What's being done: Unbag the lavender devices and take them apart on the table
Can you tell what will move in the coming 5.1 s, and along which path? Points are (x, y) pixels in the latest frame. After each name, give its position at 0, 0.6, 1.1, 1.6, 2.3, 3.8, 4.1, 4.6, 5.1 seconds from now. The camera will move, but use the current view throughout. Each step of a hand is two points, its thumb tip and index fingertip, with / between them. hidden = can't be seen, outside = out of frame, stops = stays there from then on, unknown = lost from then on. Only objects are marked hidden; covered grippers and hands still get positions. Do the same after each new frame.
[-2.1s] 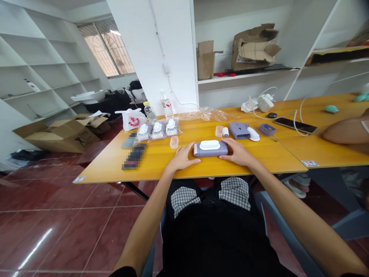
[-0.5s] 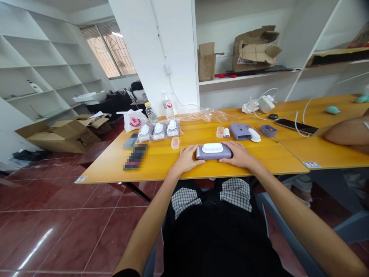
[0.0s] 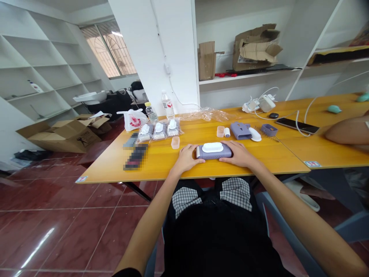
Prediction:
left hand: (205, 161)/(200, 146) (205, 160)/(200, 147) (205, 160)/(200, 146) (205, 160)/(200, 146) (205, 161)/(199, 148) (201, 162)/(206, 148) (198, 162)/(204, 150) (196, 159)/(201, 150) (197, 159)/(200, 151)

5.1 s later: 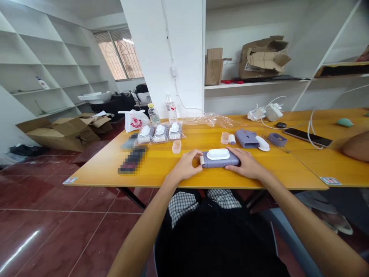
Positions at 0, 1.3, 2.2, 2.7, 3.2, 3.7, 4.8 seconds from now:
left hand: (200, 166)/(203, 157) (208, 170)/(209, 159) (208, 164)/(208, 158) (206, 165)/(204, 159) (209, 164)/(208, 156) (209, 166)/(207, 160) (210, 168)/(208, 159)
right hand: (225, 165)/(223, 147) (231, 158)/(228, 152) (231, 156)/(230, 153) (230, 157)/(229, 151) (231, 153)/(229, 152) (232, 154)/(229, 153) (235, 155)/(229, 151)

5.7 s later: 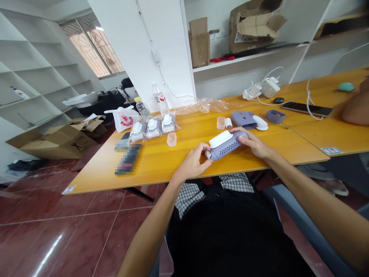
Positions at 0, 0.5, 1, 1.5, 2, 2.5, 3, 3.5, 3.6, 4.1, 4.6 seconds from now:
lavender device with white oval panel: (225, 144) (225, 143) (225, 143) (224, 142) (221, 143) (218, 146) stops
small white and lavender roller head: (208, 154) (207, 153) (207, 152) (205, 149) (202, 150) (199, 151) (199, 152) (199, 154) (199, 154) (197, 150) (198, 149)
left hand: (211, 160)/(210, 153) (210, 157)/(207, 153) (211, 157)/(207, 153) (208, 153)/(206, 150) (204, 154)/(203, 150) (201, 159)/(200, 152) (200, 160)/(199, 154) (202, 162)/(199, 155) (202, 162)/(199, 156) (199, 159)/(199, 151) (204, 158)/(198, 149)
right hand: (237, 137)/(230, 135) (235, 136)/(230, 135) (235, 136)/(230, 136) (234, 136)/(229, 135) (230, 141)/(226, 135) (226, 147)/(223, 138) (226, 149)/(223, 140) stops

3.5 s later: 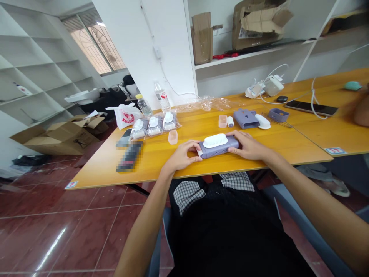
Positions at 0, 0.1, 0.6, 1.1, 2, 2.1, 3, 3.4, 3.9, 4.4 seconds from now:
small white and lavender roller head: (199, 152) (200, 152) (198, 148) (199, 147) (198, 146) (197, 146) (195, 145) (193, 145) (183, 135) (179, 135)
left hand: (202, 160)/(200, 153) (202, 160)/(199, 153) (200, 157)/(199, 149) (204, 156)/(198, 147) (204, 156)/(198, 143) (204, 155)/(199, 141) (195, 152)/(197, 142) (195, 152)/(196, 142) (184, 141)/(186, 133) (193, 146)/(194, 136)

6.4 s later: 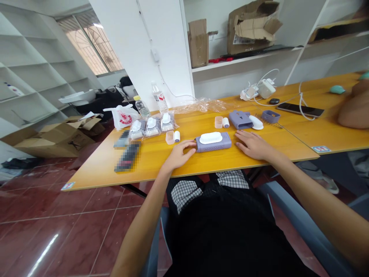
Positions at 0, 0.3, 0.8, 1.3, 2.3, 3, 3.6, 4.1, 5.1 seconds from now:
lavender device with white oval panel: (213, 142) (214, 140) (214, 137) (216, 143) (212, 153) (214, 145) (211, 146) (212, 144) (212, 143)
left hand: (195, 150)/(198, 147) (202, 153)/(202, 148) (204, 147)/(201, 138) (201, 155)/(202, 139) (196, 155)/(207, 147) (200, 149)/(200, 140) (200, 150)/(199, 136) (193, 137)/(198, 136) (194, 140)/(193, 137)
right hand: (236, 143)/(231, 135) (231, 147)/(227, 135) (229, 149)/(227, 138) (229, 149)/(228, 142) (224, 159)/(225, 150) (226, 156)/(224, 134) (223, 158)/(223, 137) (223, 157)/(223, 135) (222, 154)/(223, 134)

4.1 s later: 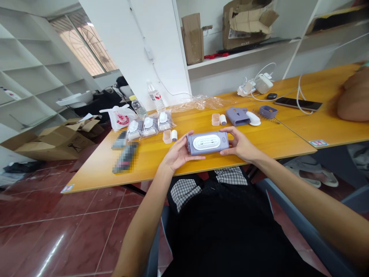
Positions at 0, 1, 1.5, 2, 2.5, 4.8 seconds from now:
left hand: (189, 136)/(194, 134) (191, 139)/(190, 135) (197, 150)/(196, 136) (196, 151)/(193, 136) (198, 154)/(194, 139) (201, 154)/(196, 139)
right hand: (219, 154)/(219, 132) (219, 152)/(219, 131) (219, 157)/(218, 135) (220, 153)/(219, 133) (222, 145)/(222, 136) unknown

